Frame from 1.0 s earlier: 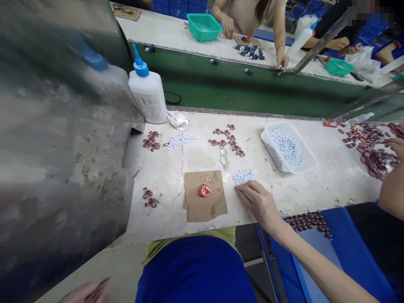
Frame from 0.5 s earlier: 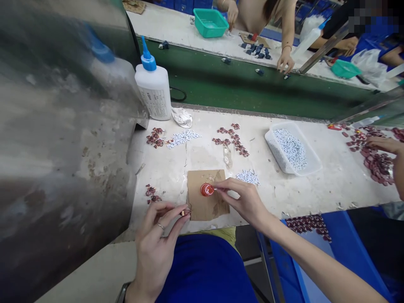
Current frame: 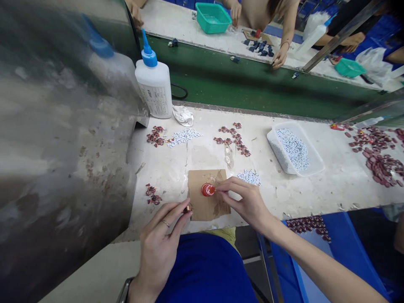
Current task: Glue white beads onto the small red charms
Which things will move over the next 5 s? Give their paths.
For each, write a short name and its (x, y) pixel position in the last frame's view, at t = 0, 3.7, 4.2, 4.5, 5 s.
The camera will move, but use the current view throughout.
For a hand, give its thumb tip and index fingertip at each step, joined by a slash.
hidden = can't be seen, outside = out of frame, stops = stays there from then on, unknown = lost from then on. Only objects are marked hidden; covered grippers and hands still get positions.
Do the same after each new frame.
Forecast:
white bead: hidden (240, 191) (221, 190) (215, 191) (214, 190)
right hand: (221, 192)/(215, 193) (245, 194)/(239, 193) (226, 192)/(222, 192) (219, 192)/(215, 193) (222, 192)/(215, 193)

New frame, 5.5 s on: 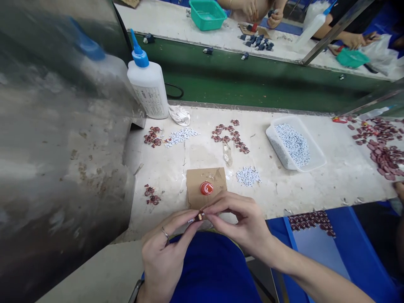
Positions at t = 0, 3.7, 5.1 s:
white bead: hidden (226, 182) (203, 220)
left hand: (196, 221)/(200, 215) (154, 257)/(146, 245) (196, 229)/(198, 220)
right hand: (208, 217)/(203, 218) (229, 184)/(226, 186) (208, 226)/(204, 225)

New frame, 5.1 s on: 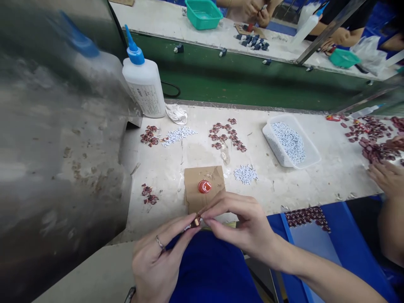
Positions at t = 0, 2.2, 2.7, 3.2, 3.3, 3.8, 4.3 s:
small red charm: hidden hidden hidden (167, 232) (180, 224) (188, 219) (192, 214)
right hand: (206, 223)/(202, 223) (242, 181)/(238, 182) (242, 189)/(237, 188) (238, 186)/(235, 189) (239, 186)/(236, 189) (217, 189)/(212, 188) (216, 188)/(210, 189)

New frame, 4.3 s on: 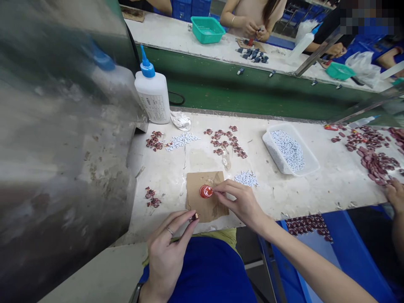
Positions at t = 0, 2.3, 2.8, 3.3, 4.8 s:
small red charm: hidden hidden hidden (161, 239) (204, 224)
white bead: hidden hidden (233, 191) (222, 192) (209, 223)
right hand: (218, 193)/(212, 193) (236, 193)/(233, 193) (239, 193)/(234, 193) (226, 194)/(223, 195) (213, 226)/(209, 227)

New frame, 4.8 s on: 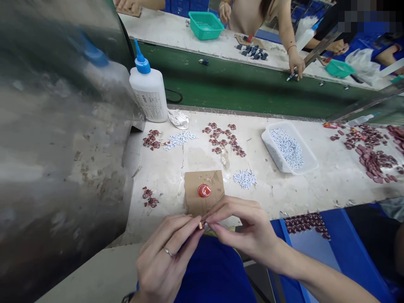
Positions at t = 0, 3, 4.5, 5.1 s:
white bead: hidden (231, 189) (208, 214) hidden
right hand: (211, 226)/(206, 228) (234, 191)/(233, 192) (214, 216)/(209, 216) (214, 223)/(200, 217)

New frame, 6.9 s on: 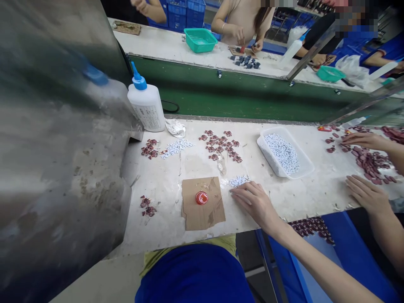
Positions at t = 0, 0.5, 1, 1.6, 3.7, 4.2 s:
small red charm: hidden (171, 233) (183, 221) (193, 228) hidden hidden
white bead: hidden (222, 195) (207, 198) (200, 224) hidden hidden
right hand: (235, 195)/(231, 193) (226, 196)/(222, 197) (213, 199)/(207, 201) (206, 227)/(202, 227) (235, 192)/(228, 190) (233, 193)/(229, 194)

